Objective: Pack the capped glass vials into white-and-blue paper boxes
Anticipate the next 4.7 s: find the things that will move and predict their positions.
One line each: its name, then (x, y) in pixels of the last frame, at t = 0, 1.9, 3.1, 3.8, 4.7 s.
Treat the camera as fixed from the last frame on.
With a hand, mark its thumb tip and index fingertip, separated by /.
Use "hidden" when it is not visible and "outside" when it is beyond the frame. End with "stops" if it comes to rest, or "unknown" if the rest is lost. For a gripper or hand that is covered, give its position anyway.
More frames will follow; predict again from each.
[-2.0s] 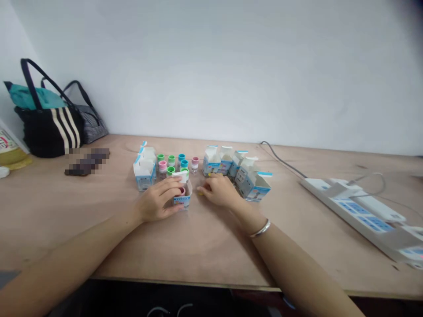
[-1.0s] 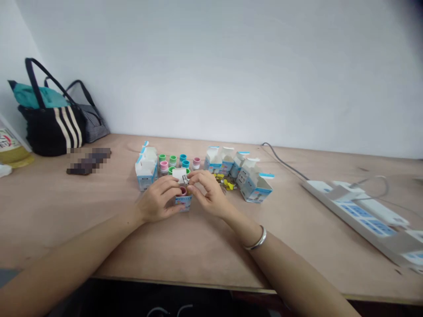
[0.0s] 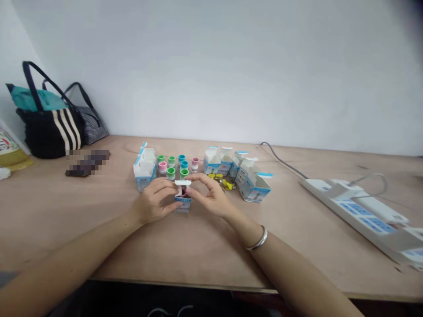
white-and-blue paper box: (183, 198) hidden (126, 176) stops
white-and-blue paper box: (144, 177) (144, 177) (188, 202) (184, 200) (184, 203)
green-capped glass vial: (184, 174) (184, 174) (184, 174) hidden (188, 184)
right hand: (188, 189)/(186, 179) (189, 190)/(189, 188) (194, 184)/(194, 183) (198, 175)/(192, 170) (192, 187)/(196, 185)

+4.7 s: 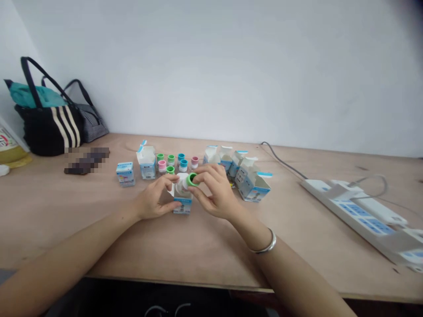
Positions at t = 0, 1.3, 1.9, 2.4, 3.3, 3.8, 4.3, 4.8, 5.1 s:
white-and-blue paper box: (183, 202) (184, 201) (183, 201) (183, 201) (181, 198) (180, 199) (179, 200) (119, 191) (121, 184)
green-capped glass vial: (187, 182) (182, 193) (182, 193) (182, 193) (182, 193) hidden hidden hidden hidden
yellow-tagged metal key ring: hidden (206, 165) (185, 186) (189, 195) hidden hidden hidden hidden hidden
left hand: (178, 203)/(171, 192) (179, 203)/(179, 193) (180, 203)/(180, 192) (179, 203)/(180, 191) (180, 204)/(179, 190) (180, 202)/(172, 194) (179, 201)/(179, 185) (124, 189)/(129, 176) (124, 183)/(127, 170)
right hand: (191, 186)/(196, 184) (210, 163)/(213, 172) (187, 178)/(192, 182) (187, 183)/(190, 175) (188, 190)/(188, 168) (184, 193)/(181, 185) (181, 199)/(179, 197) (181, 205)/(178, 196) (181, 207)/(178, 199)

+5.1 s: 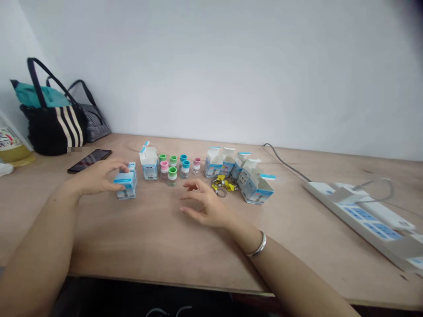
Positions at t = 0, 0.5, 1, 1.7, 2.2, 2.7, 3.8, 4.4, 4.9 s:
white-and-blue paper box: (125, 185) (129, 177) stops
white-and-blue paper box: (149, 166) (149, 166) (158, 183) (186, 197) (188, 200) stops
green-capped glass vial: (172, 176) (172, 176) (172, 176) (206, 167) (192, 190) (188, 193) stops
yellow-tagged metal key ring: hidden hidden hidden hidden hidden (216, 185) (191, 188) hidden hidden
left hand: (127, 184)/(129, 171) (142, 164)/(143, 153) (144, 170)/(150, 172) (174, 198)/(179, 190) (183, 204)/(178, 189) (184, 201)/(185, 191) (184, 201)/(183, 195) (184, 201)/(184, 194) (183, 202)/(178, 183)
right hand: (183, 208)/(181, 200) (183, 211)/(179, 202) (187, 186)/(179, 176) (206, 171)/(219, 158) (187, 194)/(191, 184) (213, 174)/(212, 176) (192, 182)/(198, 190) (193, 181)/(200, 190) (199, 177)/(200, 178)

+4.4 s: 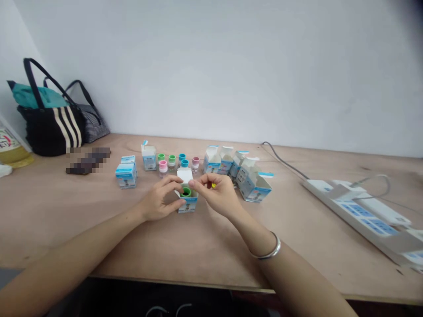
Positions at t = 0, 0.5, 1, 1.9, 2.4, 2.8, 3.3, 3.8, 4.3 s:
white-and-blue paper box: (187, 200) (188, 198) (187, 199) (177, 191) (145, 172) stops
white-and-blue paper box: (149, 158) (149, 158) (149, 158) (149, 158) (149, 158) (153, 156) (185, 181) (186, 196) (184, 194)
left hand: (183, 200)/(182, 193) (182, 201)/(176, 182) (180, 200)/(180, 191) (175, 194)/(180, 181) (149, 173)/(149, 160) (152, 148)/(149, 147) (175, 169)/(174, 160) (173, 185)/(175, 176) (180, 202)/(178, 193)
right hand: (191, 180)/(198, 189) (197, 176)/(198, 177) (192, 187)/(193, 183) (188, 196)/(189, 189) (188, 197)/(189, 194) (188, 198)/(188, 196) (191, 188)/(195, 175) (199, 169)/(195, 171) (191, 166)/(190, 165)

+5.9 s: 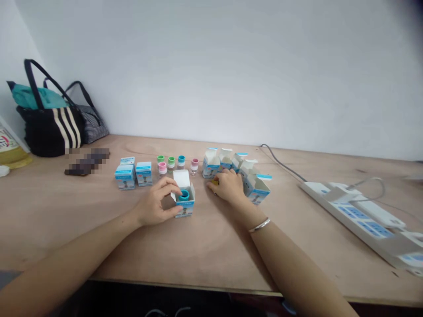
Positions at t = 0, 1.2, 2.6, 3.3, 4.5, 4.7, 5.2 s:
white-and-blue paper box: (184, 203) (184, 204) (187, 202) (186, 201) (134, 192) (128, 188) (131, 178)
yellow-tagged metal key ring: (214, 182) (189, 186) hidden hidden hidden hidden hidden
left hand: (179, 206)/(181, 195) (180, 206)/(179, 197) (181, 206)/(179, 191) (179, 205)/(178, 193) (131, 197)/(140, 183) (125, 191)/(130, 178) (123, 171)/(124, 162)
right hand: (210, 181)/(215, 182) (190, 190)/(194, 187) (190, 185)/(192, 181) (187, 184)/(193, 187) (187, 205)/(186, 200) (187, 207)/(186, 201) (187, 209)/(185, 203)

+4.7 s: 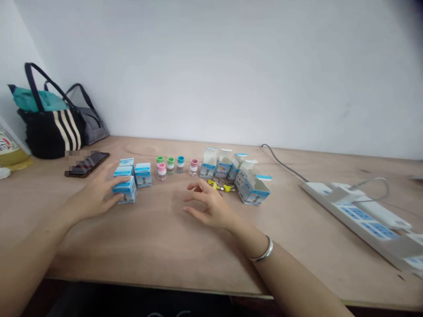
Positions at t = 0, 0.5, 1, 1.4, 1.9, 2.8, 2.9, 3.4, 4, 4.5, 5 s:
white-and-blue paper box: (125, 189) (129, 179) (127, 177) stops
white-and-blue paper box: (223, 164) (223, 164) (223, 164) (223, 164) (224, 159) (184, 193) (184, 197) (175, 193) (177, 195) (177, 200) (179, 198)
pink-capped glass vial: (194, 166) (194, 166) (194, 166) (194, 166) (194, 166) (194, 166) (194, 166) (194, 166) (193, 163) (186, 190) (183, 196)
left hand: (124, 192)/(130, 179) (123, 172)/(123, 163) unknown
right hand: (186, 208)/(185, 202) (187, 210)/(184, 204) (185, 212)/(184, 205) (185, 210)/(184, 206) (222, 165)/(218, 157) (184, 198)/(183, 194) (184, 199)/(183, 194) (196, 177)/(193, 172) (198, 166)/(200, 166) (188, 193)/(185, 183) (197, 179)/(194, 176)

